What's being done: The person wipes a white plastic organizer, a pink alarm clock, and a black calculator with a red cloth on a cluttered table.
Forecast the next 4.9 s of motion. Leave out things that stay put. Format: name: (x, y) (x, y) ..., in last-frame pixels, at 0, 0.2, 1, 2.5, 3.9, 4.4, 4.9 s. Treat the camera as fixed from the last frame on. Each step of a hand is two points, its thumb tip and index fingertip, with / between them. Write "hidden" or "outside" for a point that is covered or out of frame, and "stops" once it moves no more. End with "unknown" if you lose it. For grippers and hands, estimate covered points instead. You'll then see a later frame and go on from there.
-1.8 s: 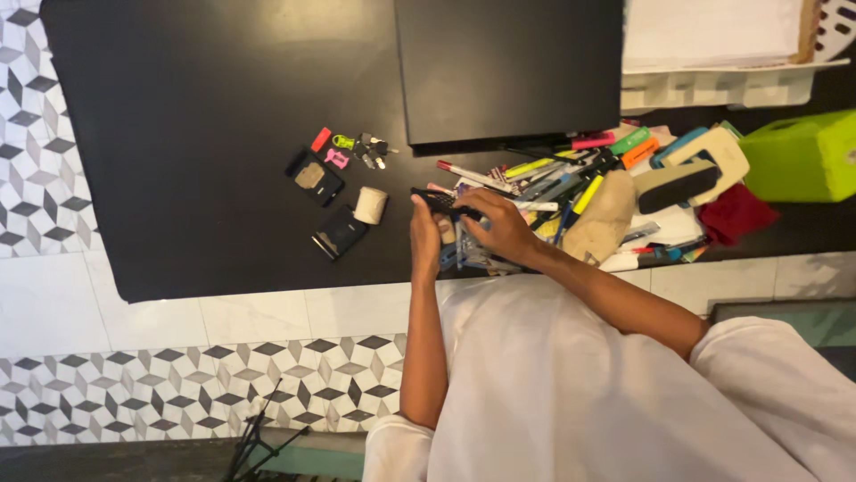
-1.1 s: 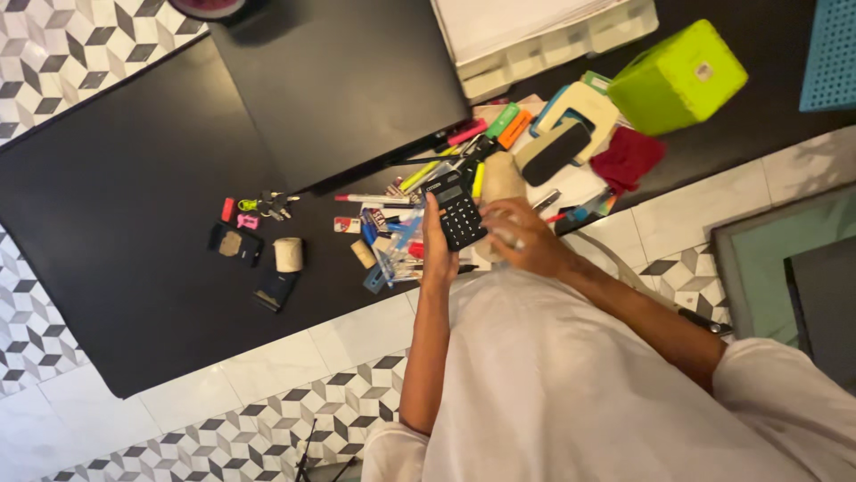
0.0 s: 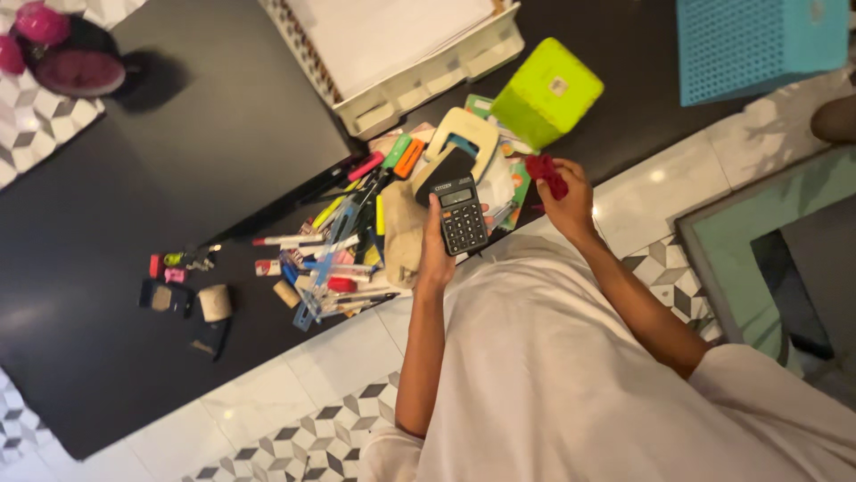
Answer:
black calculator: (461, 216) (480, 210) (493, 204) (464, 200) (444, 201) (429, 185) (419, 190)
red cloth: (546, 175) (555, 196) (548, 183) (489, 178) (453, 183) (454, 195) (471, 232)
left hand: (428, 199)/(468, 195) (450, 186)/(490, 187) (455, 178)/(501, 179) (431, 184)/(465, 178) (410, 182)/(442, 165) (395, 188)/(422, 164) (380, 191)/(411, 162)
right hand: (539, 180)/(547, 170) (562, 182)/(559, 172) (543, 177)/(546, 155) (499, 178)/(484, 165) (459, 187)/(451, 170) (473, 203)/(453, 194) (465, 231)/(444, 212)

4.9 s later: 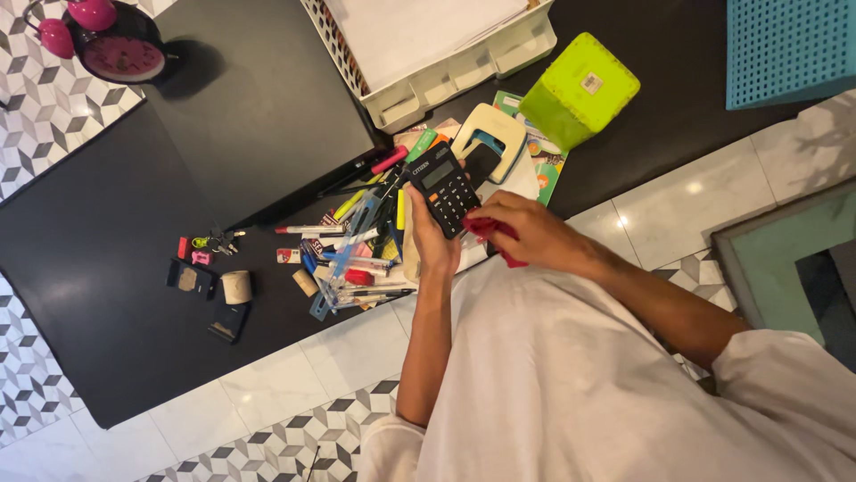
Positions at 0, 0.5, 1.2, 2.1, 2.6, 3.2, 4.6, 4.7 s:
black calculator: (444, 190) (444, 188) (440, 192) (464, 189) (456, 177) (473, 198) (498, 203) (480, 192)
red cloth: (494, 236) (476, 205) (491, 213) (493, 208) (481, 219) (513, 194) (527, 172) (506, 188)
left hand: (405, 189)/(437, 161) (404, 189)/(430, 165) (402, 191)/(432, 161) (447, 194)/(451, 155) (445, 178)/(435, 145) (484, 195)/(455, 162) (474, 183)/(473, 161) (460, 176)/(458, 155)
right hand: (487, 233)/(468, 213) (495, 215)/(469, 201) (508, 214)/(480, 199) (493, 203)/(480, 184) (488, 221)/(472, 195) (515, 192)/(497, 173) (521, 180)/(514, 150) (515, 198)/(500, 167)

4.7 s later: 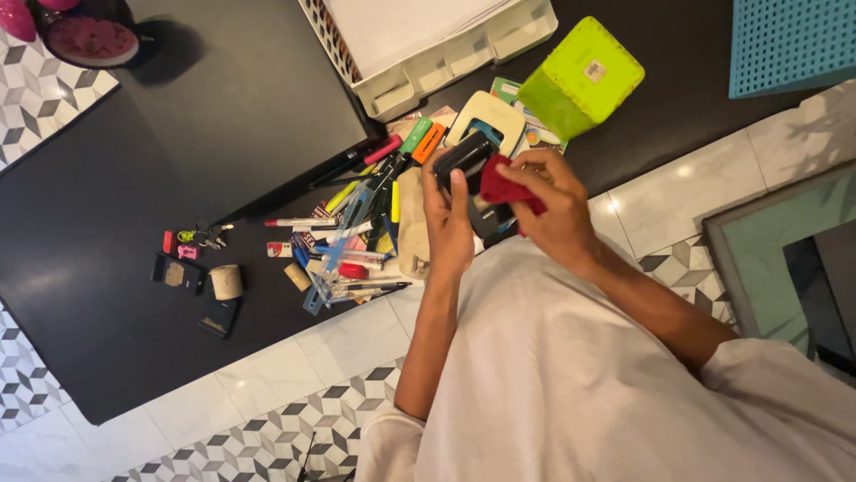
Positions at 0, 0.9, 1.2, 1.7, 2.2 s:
black calculator: (479, 187) (497, 198) (490, 190) (440, 198) (419, 187)
red cloth: (507, 185) (504, 174) (494, 193) (470, 221) (466, 223)
left hand: (458, 171)/(456, 148) (475, 180)/(477, 143) (458, 171)/(467, 146) (412, 163)/(425, 161) (385, 159)/(403, 161)
right hand: (516, 194)/(502, 163) (508, 175)/(492, 155) (510, 192)/(489, 178) (477, 212)/(458, 207) (486, 215)/(457, 205)

